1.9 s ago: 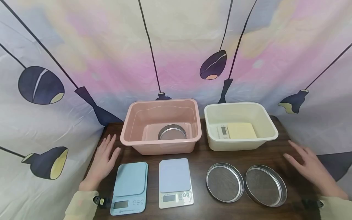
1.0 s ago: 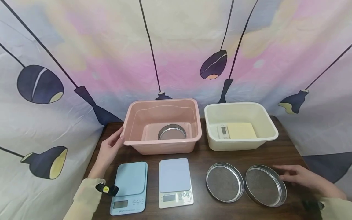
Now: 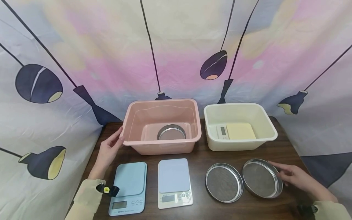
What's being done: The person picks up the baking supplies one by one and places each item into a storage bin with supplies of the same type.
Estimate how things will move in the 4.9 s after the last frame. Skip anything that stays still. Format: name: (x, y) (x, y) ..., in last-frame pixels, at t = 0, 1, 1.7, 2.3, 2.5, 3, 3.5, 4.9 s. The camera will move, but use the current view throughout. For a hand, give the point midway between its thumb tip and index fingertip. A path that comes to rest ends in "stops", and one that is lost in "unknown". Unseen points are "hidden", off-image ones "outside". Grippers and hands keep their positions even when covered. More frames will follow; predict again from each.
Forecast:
round metal sieve: (262, 178) (260, 172) (254, 166) (243, 153) (241, 150) (232, 140) (220, 131) (192, 113)
right hand: (267, 169) (267, 160) (262, 154) (250, 140) (248, 136) (240, 127) (228, 118) (200, 102)

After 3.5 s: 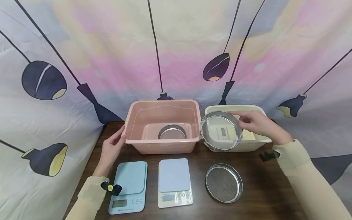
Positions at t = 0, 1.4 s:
round metal sieve: (221, 131) (194, 114)
right hand: (229, 119) (202, 102)

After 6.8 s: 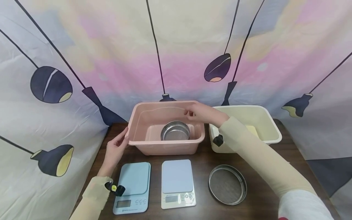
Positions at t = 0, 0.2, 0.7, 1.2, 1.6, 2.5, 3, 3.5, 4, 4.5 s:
right hand: (182, 116) (186, 118) (195, 124) (205, 129) (213, 134) (225, 151) (227, 159) (230, 165) (230, 170) (231, 173)

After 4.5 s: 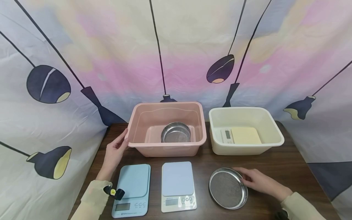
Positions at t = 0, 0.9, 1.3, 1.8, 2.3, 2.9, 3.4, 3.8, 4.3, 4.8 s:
round metal sieve: (228, 188) (227, 188) (228, 186) (229, 183) (228, 179) (226, 172) (223, 162) (218, 152) (211, 142) (204, 133)
right hand: (232, 175) (231, 174) (232, 171) (233, 167) (233, 163) (231, 154) (227, 145) (223, 135) (217, 125) (211, 119)

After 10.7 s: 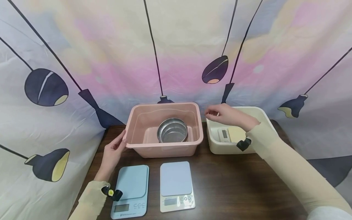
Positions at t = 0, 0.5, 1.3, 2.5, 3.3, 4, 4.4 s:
left hand: (121, 135) (120, 135) (121, 135) (121, 141) (153, 167) (161, 186) (161, 190)
right hand: (202, 117) (223, 120) (254, 124) (269, 131) stops

